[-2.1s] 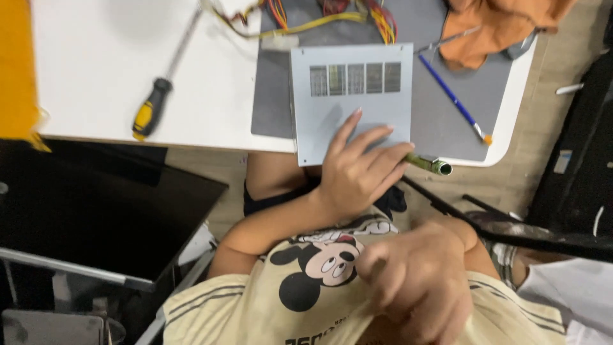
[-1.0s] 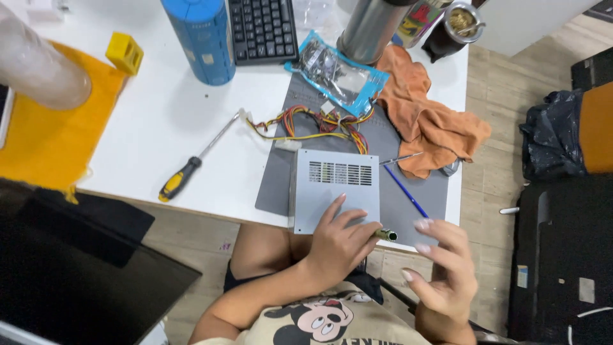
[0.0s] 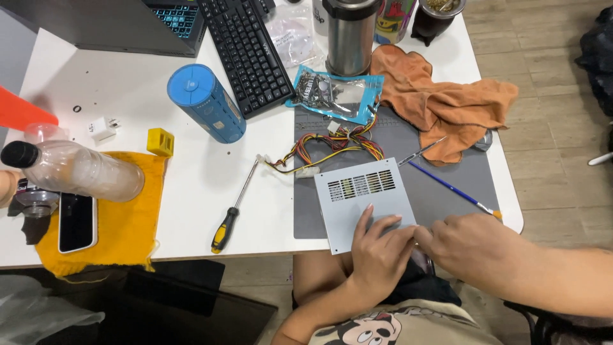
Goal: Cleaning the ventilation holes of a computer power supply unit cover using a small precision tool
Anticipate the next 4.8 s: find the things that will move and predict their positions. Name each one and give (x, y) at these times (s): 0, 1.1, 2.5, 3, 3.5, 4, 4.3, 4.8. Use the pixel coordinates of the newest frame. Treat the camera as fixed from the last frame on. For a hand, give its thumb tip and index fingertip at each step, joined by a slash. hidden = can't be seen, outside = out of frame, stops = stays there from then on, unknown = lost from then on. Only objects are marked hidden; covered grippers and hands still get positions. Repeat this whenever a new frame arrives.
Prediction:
grey computer power supply with cables: (364, 203) (369, 199) (367, 198) (365, 201) (368, 198) (366, 198) (365, 191) (371, 196)
left hand: (412, 229)/(414, 225) (411, 229)/(410, 235) (414, 231)/(417, 227) (405, 232)/(407, 232) (407, 230)/(405, 238) (403, 232)/(407, 235) (409, 224)/(408, 222) (415, 236)/(405, 227)
right hand: (446, 237)/(442, 244) (430, 240)/(428, 251) (448, 244)/(449, 261) (435, 241)/(424, 245) (432, 243)/(439, 264) (430, 242)/(430, 258) (400, 216)/(396, 216) (393, 245)/(397, 232)

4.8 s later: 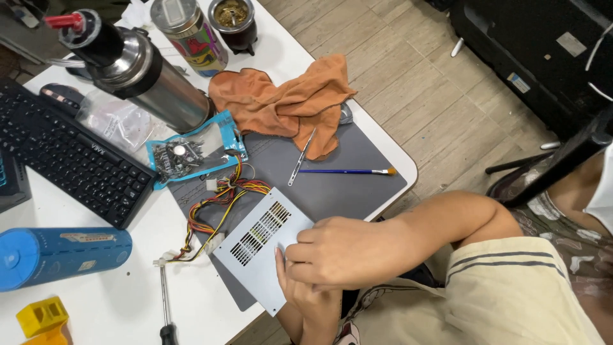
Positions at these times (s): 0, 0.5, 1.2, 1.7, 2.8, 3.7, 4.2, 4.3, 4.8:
grey computer power supply with cables: (271, 249) (276, 245) (280, 242) (278, 242) (281, 241) (283, 240) (284, 238) (284, 238) (278, 238)
green precision screwdriver: hidden hidden (344, 244) (341, 246) (351, 238) (364, 235) (356, 240) (354, 240) (341, 241)
left hand: (327, 262)/(319, 254) (313, 257)/(320, 255) (322, 248)/(311, 242) (308, 254)/(311, 241) (309, 248)/(308, 241) (310, 245)/(308, 240) (313, 247)/(315, 243) (312, 245)/(314, 244) (324, 249)/(319, 246)
right hand: (309, 291)/(307, 273) (345, 253)/(351, 262) (368, 247)/(364, 244) (361, 253)/(370, 253) (358, 238)/(383, 238) (369, 246)/(385, 229) (358, 245)/(385, 238) (375, 243)/(373, 228) (341, 241)/(379, 239)

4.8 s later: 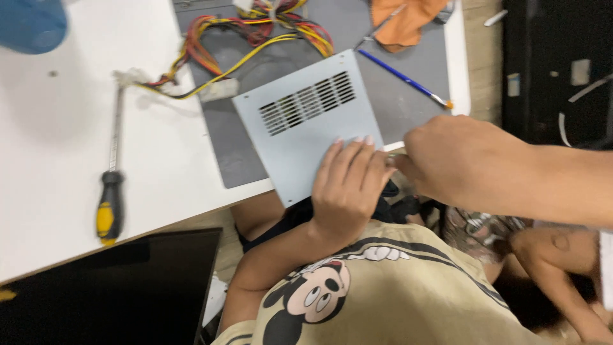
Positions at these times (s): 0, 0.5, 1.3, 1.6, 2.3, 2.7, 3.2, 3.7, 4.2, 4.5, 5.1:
grey computer power supply with cables: (309, 126) (296, 128) (306, 129) (309, 131) (312, 132) (313, 129) (317, 134) stops
green precision screwdriver: (394, 159) (392, 161) (388, 165) (399, 164) (416, 154) (421, 127) (429, 87) (407, 74) (404, 77) (400, 75) (397, 78)
left hand: (396, 161)/(382, 155) (375, 154)/(378, 159) (366, 156)/(375, 145) (366, 159)/(373, 147) (355, 158)/(356, 159) (357, 160)/(361, 165) (272, 130)/(264, 114) (172, 5)/outside (182, 9)/outside (182, 5)/(172, 0) (171, 7)/(169, 10)
right hand: (398, 159)/(443, 173) (438, 177)/(451, 201) (437, 166)/(433, 183) (445, 168)/(436, 178) (417, 160)/(440, 162) (406, 148)/(446, 151) (412, 107)/(403, 95) (414, 78)/(397, 79) (411, 79)/(392, 81) (406, 76)/(390, 79) (405, 81)/(388, 80)

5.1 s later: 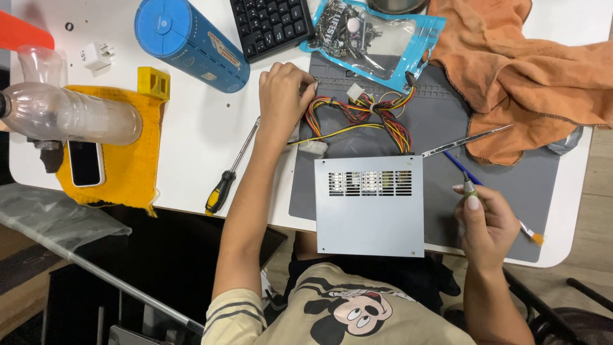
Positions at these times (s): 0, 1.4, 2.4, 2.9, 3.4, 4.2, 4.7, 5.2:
green precision screwdriver: (469, 191) (414, 253) (399, 292) (413, 276) (430, 278) (450, 243) (484, 181) (467, 147)
tiny metal screw: hidden hidden hidden (360, 264) (367, 263) (386, 236) (405, 178) (424, 121)
left hand: (313, 84)/(311, 85) (346, 240)/(339, 234) (332, 279)/(325, 274) (348, 273)/(338, 269) (352, 269)/(351, 271) (368, 268)/(352, 245) (409, 196)/(390, 164) (380, 232)/(397, 204)
right hand: (475, 197)/(461, 189) (402, 254)/(402, 230) (387, 296)/(388, 283) (402, 282)/(405, 266) (419, 285)/(416, 270) (446, 246)/(442, 233) (493, 184)/(486, 173) (473, 156)/(472, 143)

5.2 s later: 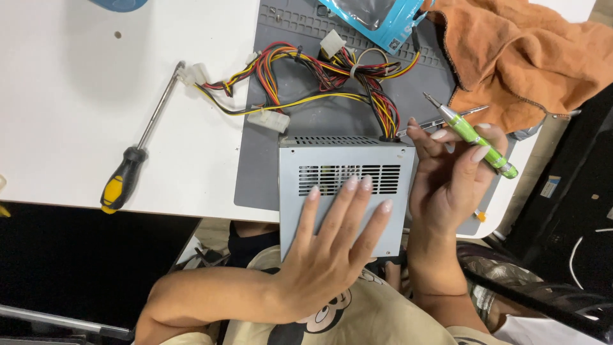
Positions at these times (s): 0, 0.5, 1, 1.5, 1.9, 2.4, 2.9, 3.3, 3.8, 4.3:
grey computer power supply with cables: (345, 199) (346, 190) (348, 194) (347, 194) (346, 193) (343, 190) (340, 191) (341, 186) (341, 183) (343, 180)
green precision screwdriver: (473, 137) (457, 129) (456, 130) (476, 140) (493, 171) (486, 175) (483, 170) (481, 161) (477, 164) (489, 153)
tiny metal screw: (425, 95) (410, 84) (408, 87) (418, 98) (409, 150) (403, 146) hidden hidden hidden hidden
left hand: (372, 243)/(398, 211) (385, 220)/(392, 174) (368, 258)/(408, 160) (362, 261)/(416, 161) (362, 256)/(412, 160) (366, 231)/(409, 160) (367, 238)/(403, 164) (367, 253)/(405, 167) (372, 257)/(403, 159) (372, 257)/(404, 162)
right hand: (482, 150)/(478, 132) (460, 137)/(458, 125) (461, 137)/(459, 126) (481, 144)/(475, 132) (503, 176)/(496, 164) (472, 177)/(476, 164) (440, 155)/(467, 157) (429, 152)/(458, 147) (428, 147)/(455, 148) (447, 132)/(476, 151)

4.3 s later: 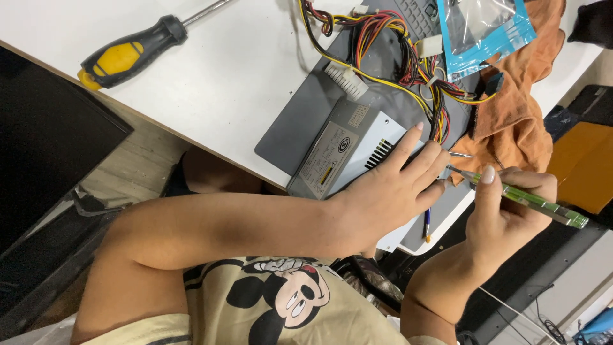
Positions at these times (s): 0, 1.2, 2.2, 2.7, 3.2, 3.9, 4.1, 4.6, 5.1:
grey computer power supply with cables: (366, 174) (369, 180) (381, 187) stops
green precision screwdriver: (522, 196) (516, 197) (505, 192) (511, 187) (530, 193) (518, 191) (511, 195) (510, 186) (500, 194)
right hand: (496, 169)/(508, 192) (501, 177)/(518, 192) (475, 174)/(496, 191) (480, 179)/(505, 190) (508, 192)/(502, 180) (511, 189)/(500, 181) (501, 193)/(494, 183) (483, 168)/(503, 198) (507, 208)/(513, 197)

